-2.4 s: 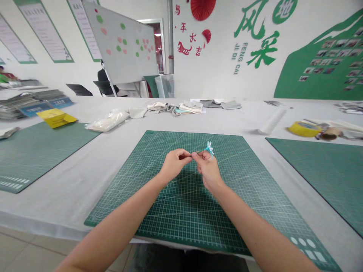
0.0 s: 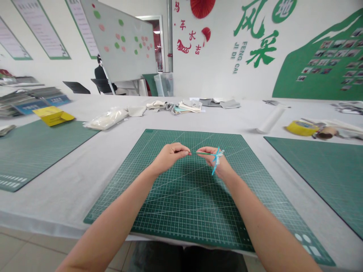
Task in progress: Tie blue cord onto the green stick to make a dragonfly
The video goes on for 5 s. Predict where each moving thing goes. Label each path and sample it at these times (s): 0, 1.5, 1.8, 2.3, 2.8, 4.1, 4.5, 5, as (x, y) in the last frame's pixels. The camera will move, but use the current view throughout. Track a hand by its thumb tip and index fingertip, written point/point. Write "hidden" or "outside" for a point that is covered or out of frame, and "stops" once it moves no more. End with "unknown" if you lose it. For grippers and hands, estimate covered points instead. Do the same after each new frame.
green stick with blue cord dragonfly: (214, 155) (203, 165) (211, 173) (204, 139) (199, 142) (214, 156) (203, 140) (201, 141)
left hand: (188, 153)/(191, 156) (185, 155)/(187, 159) (188, 159)/(190, 163) (182, 146)/(184, 147) (178, 146)/(180, 147) (188, 153)/(190, 155) (180, 146)/(183, 147) (179, 146)/(182, 148)
right hand: (197, 152)/(197, 153) (200, 149)/(197, 151) (201, 150)/(200, 152) (190, 158)/(189, 160) (187, 161)/(183, 163) (196, 155)/(196, 156) (186, 161)/(186, 164) (185, 161)/(181, 164)

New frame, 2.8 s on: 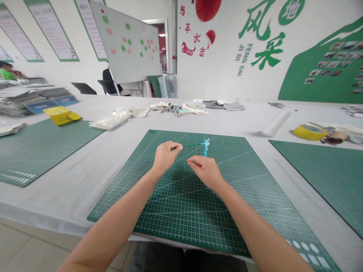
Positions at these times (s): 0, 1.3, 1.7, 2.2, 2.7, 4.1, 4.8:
green stick with blue cord dragonfly: (202, 144) (217, 158) (206, 143) (204, 143) (202, 167) (204, 142) (209, 160)
left hand: (181, 147)/(183, 148) (191, 154)/(193, 156) (183, 147)/(186, 148) (182, 147)/(185, 149) (189, 154)/(189, 157) (182, 147)/(185, 148) (187, 153)/(189, 155)
right hand: (190, 162)/(186, 164) (198, 157)/(198, 158) (189, 163)/(189, 166) (188, 163)/(183, 165) (199, 154)/(194, 155) (190, 161)/(185, 163) (200, 155)/(194, 155)

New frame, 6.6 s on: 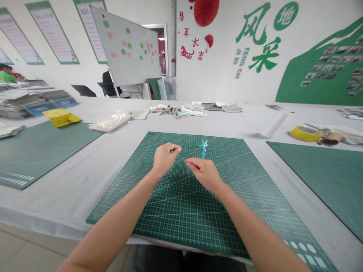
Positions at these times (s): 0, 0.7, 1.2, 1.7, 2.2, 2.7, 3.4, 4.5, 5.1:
green stick with blue cord dragonfly: (201, 146) (208, 171) (217, 174) (207, 145) (202, 144) (202, 153) (211, 176) (202, 144) (202, 150)
left hand: (179, 149)/(182, 150) (189, 160)/(191, 163) (193, 162)/(196, 165) (183, 149)/(186, 150) (180, 149)/(183, 150) (182, 152)/(185, 155) (191, 163)/(192, 167) (181, 149)/(183, 150) (181, 152)/(184, 154)
right hand: (188, 164)/(183, 165) (203, 152)/(199, 151) (204, 153)/(202, 155) (193, 160)/(191, 163) (188, 163)/(185, 168) (190, 162)/(185, 165) (203, 153)/(201, 155) (189, 163)/(185, 166) (188, 164)/(183, 167)

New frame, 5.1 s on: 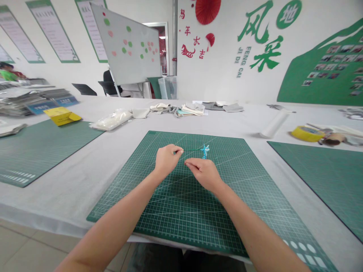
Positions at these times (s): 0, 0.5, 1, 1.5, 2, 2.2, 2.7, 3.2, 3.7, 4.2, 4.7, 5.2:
green stick with blue cord dragonfly: (202, 150) (204, 170) (217, 172) (207, 145) (203, 144) (203, 146) (202, 166) (217, 169) (204, 139) (202, 144) (200, 167) (212, 177)
left hand: (181, 151)/(184, 153) (189, 159)/(189, 163) (194, 161)/(197, 164) (184, 149)/(187, 150) (180, 147)/(183, 149) (181, 148)/(184, 150) (188, 156)/(189, 158) (191, 159)/(194, 161) (183, 147)/(184, 147) (179, 148)/(183, 149) (188, 157)/(189, 160) (191, 163)/(193, 167)
right hand: (188, 163)/(183, 166) (202, 152)/(198, 152) (202, 153)/(199, 156) (191, 162)/(189, 164) (187, 163)/(183, 166) (190, 160)/(185, 162) (202, 152)/(197, 153) (200, 155)/(200, 156) (189, 161)/(190, 164) (188, 163)/(187, 166) (200, 154)/(196, 156) (203, 152)/(202, 155)

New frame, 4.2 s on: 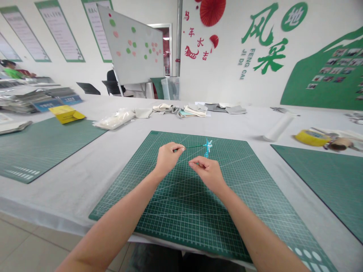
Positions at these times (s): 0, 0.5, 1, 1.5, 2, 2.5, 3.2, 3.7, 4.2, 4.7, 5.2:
green stick with blue cord dragonfly: (205, 146) (203, 168) (215, 180) (211, 146) (205, 143) (205, 148) (214, 177) (212, 147) (204, 141) (205, 150) (211, 172)
left hand: (183, 148)/(186, 150) (191, 158)/(192, 161) (195, 164)/(197, 168) (188, 150)/(190, 151) (183, 149)/(186, 149) (184, 150)/(187, 152) (194, 163)/(195, 167) (188, 150)/(190, 151) (183, 148)/(185, 149) (185, 150)/(188, 152) (193, 161)/(194, 165)
right hand: (191, 164)/(190, 167) (204, 155)/(199, 157) (206, 154)/(206, 156) (195, 163)/(195, 166) (191, 165)/(189, 169) (190, 166)/(187, 171) (207, 152)/(206, 155) (198, 159)/(197, 161) (192, 164)/(190, 169) (193, 162)/(191, 166) (208, 151)/(205, 154)

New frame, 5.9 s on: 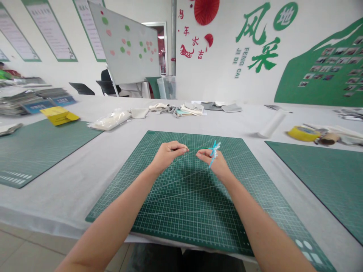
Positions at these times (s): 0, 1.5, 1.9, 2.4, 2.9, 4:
green stick with blue cord dragonfly: (212, 149) (200, 165) (211, 179) (215, 154) (199, 136) (204, 168)
left hand: (187, 151)/(189, 152) (186, 152)/(187, 155) (191, 164)/(193, 168) (189, 153)/(191, 155) (179, 144)/(181, 146) (187, 158)/(189, 162)
right hand: (197, 155)/(196, 156) (196, 156)/(192, 158) (204, 150)/(202, 152) (196, 155)/(196, 157) (190, 162)/(188, 166) (202, 151)/(200, 154)

